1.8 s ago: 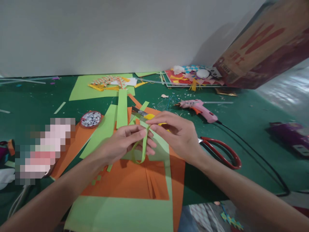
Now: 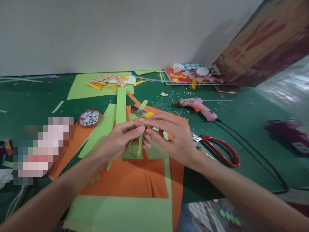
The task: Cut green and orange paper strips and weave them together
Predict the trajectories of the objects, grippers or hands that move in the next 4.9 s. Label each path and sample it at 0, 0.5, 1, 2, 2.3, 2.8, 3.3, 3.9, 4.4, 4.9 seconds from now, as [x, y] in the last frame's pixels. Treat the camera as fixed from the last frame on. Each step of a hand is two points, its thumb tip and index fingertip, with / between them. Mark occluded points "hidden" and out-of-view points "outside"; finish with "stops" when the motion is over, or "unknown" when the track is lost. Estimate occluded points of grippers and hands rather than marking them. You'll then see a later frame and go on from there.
left hand: [149, 127]/[152, 133] [148, 130]/[154, 133] [150, 133]/[155, 136] [150, 131]/[156, 134] [149, 132]/[155, 134] [148, 132]/[156, 132] [149, 132]/[155, 135] [146, 125]/[152, 125] [146, 125]/[152, 126] [145, 126]/[151, 128]
right hand: [150, 128]/[137, 124] [150, 129]/[140, 129] [149, 129]/[144, 132] [151, 129]/[140, 131] [150, 130]/[140, 128] [149, 129]/[144, 132] [148, 127]/[146, 132] [155, 126]/[139, 125] [156, 126]/[138, 122] [155, 127]/[137, 124]

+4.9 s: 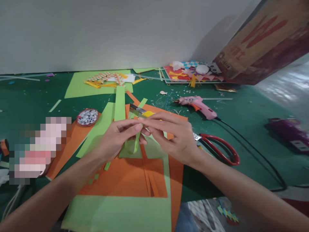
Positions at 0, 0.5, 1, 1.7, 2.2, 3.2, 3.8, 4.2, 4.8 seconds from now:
folded green paper strip: [137, 139] [139, 143] [138, 143] [145, 132] [146, 130] [153, 124] [156, 122] stops
left hand: [144, 125]/[150, 127] [148, 132]/[151, 138] [147, 131]/[149, 143] [147, 135]/[147, 148] [146, 136]/[147, 150] [148, 135]/[147, 148] [148, 135]/[146, 150] [147, 134]/[144, 148] [148, 136]/[146, 153]
right hand: [153, 126]/[135, 123] [148, 129]/[145, 130] [148, 128]/[150, 132] [150, 125]/[151, 128] [153, 122]/[155, 124] [166, 110]/[168, 113] [168, 106]/[172, 110] [170, 106]/[173, 109] [171, 104]/[174, 108]

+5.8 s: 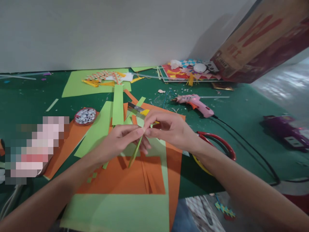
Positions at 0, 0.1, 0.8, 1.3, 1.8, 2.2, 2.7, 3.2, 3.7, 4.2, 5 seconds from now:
folded green paper strip: [137, 150] [134, 146] [131, 145] [128, 134] [136, 136] [125, 134] [122, 132] [128, 134] stops
narrow orange paper strip: [143, 161] [143, 161] [143, 161] [143, 161] [143, 161] [143, 161] [143, 161] [143, 161] [140, 146] [143, 138] [138, 130]
left hand: [146, 129]/[150, 145] [147, 131]/[150, 144] [145, 129]/[147, 140] [132, 114]/[140, 123] [139, 121]/[152, 129] [135, 116]/[140, 126] [128, 112]/[129, 110] [125, 111]/[128, 111] [134, 121]/[137, 121] [134, 123]/[138, 124] [139, 122]/[136, 130]
right hand: [144, 130]/[146, 134] [144, 130]/[146, 132] [155, 128]/[135, 124] [155, 121]/[140, 108] [137, 140]/[139, 145] [139, 136]/[144, 143] [139, 137]/[140, 141] [140, 136]/[140, 139] [137, 161]/[135, 140] [151, 141]/[142, 139] [141, 132]/[143, 128]

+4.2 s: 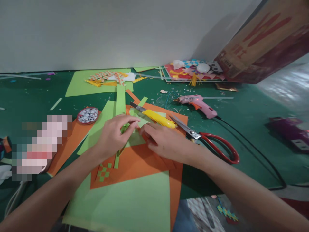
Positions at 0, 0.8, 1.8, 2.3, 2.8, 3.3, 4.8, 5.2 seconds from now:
narrow orange paper strip: [144, 137] [141, 129] [131, 125] [145, 143] [145, 144] [146, 147] [138, 142] [138, 141]
left hand: [136, 122]/[140, 124] [141, 121]/[138, 130] [120, 103]/[126, 109] [141, 130]/[135, 142] [145, 136]/[140, 149] [150, 138]/[147, 152] [146, 128]/[145, 139] [145, 126]/[146, 135]
right hand: [153, 141]/[143, 139] [143, 131]/[144, 128] [139, 148]/[133, 151] [138, 134]/[151, 142] [137, 136]/[157, 134] [138, 146]/[155, 140] [148, 123]/[147, 128] [147, 124]/[140, 120]

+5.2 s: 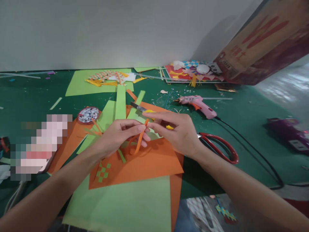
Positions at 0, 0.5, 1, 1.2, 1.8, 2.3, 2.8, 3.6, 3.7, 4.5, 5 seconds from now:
narrow orange paper strip: [140, 141] [141, 142] [141, 142] [141, 143] [141, 145] [139, 148] [137, 147] [149, 124] [150, 123] [150, 119] [155, 117]
left hand: [146, 126]/[147, 135] [147, 126]/[146, 133] [148, 128]/[147, 133] [149, 129]/[148, 133] [148, 131]/[147, 141] [148, 133]/[147, 143] [148, 132]/[152, 143] [146, 129]/[148, 140] [146, 128]/[147, 139] [143, 128]/[143, 140] [144, 127]/[144, 139]
right hand: [148, 123]/[141, 119] [148, 124]/[139, 121] [148, 124]/[138, 123] [148, 124]/[138, 122] [143, 128]/[148, 133] [141, 131]/[148, 137] [141, 127]/[149, 136] [152, 113]/[161, 123] [153, 111]/[161, 122] [143, 124]/[146, 128] [147, 117]/[157, 128]

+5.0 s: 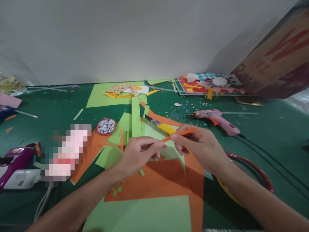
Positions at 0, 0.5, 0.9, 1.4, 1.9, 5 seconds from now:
narrow orange paper strip: [176, 135] [177, 133] [178, 131] [179, 131] [179, 131] [151, 146]
right hand: [169, 135]/[178, 145] [173, 131]/[180, 141] [174, 130]/[182, 139] [176, 129]/[182, 138] [175, 129]/[184, 140] [155, 140]/[167, 149]

